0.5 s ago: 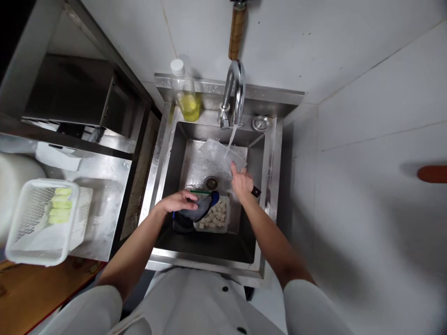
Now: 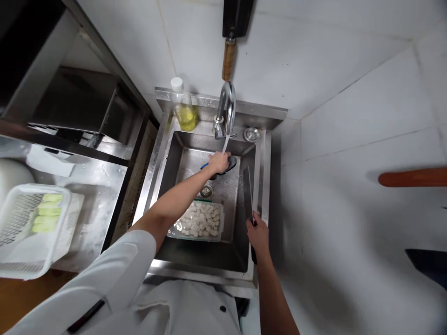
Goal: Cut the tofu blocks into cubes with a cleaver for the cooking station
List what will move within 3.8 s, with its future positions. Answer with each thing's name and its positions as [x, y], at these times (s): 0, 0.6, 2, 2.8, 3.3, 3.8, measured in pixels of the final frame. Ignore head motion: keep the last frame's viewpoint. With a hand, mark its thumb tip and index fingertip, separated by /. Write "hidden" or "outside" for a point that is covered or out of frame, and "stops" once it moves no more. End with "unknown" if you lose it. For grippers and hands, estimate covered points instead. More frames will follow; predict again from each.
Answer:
cleaver with dark handle: [231, 165] [248, 161] [77, 120] hidden hidden hidden
blue and gray cloth: [225, 165] [212, 178] hidden [214, 155] [230, 181] [235, 168]
left hand: [227, 165]/[230, 160] [221, 166]/[224, 160] [194, 187]/[196, 183] [206, 154]/[215, 161] [227, 168]/[227, 163] [215, 161]/[212, 157]

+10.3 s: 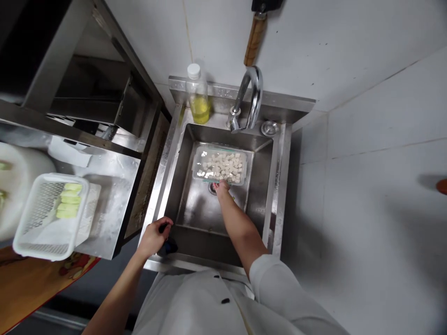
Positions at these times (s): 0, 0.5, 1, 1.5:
clear plastic container of tofu cubes: [215, 184] [220, 164] stops
blue and gray cloth: [166, 240] [178, 229] [165, 256] [161, 266]
left hand: [171, 225]/[172, 226] [181, 222]/[183, 222] [167, 246]/[170, 241] [162, 255]/[165, 248]

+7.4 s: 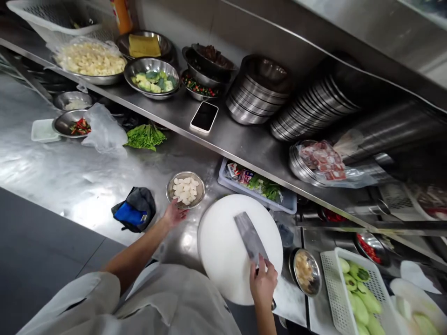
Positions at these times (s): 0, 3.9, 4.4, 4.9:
steel bowl of white slices: [186, 190] [199, 151] stops
smartphone in white case: [204, 117] [108, 178] hidden hidden
left hand: [179, 200]/[185, 204] [116, 194]/[102, 197] unknown

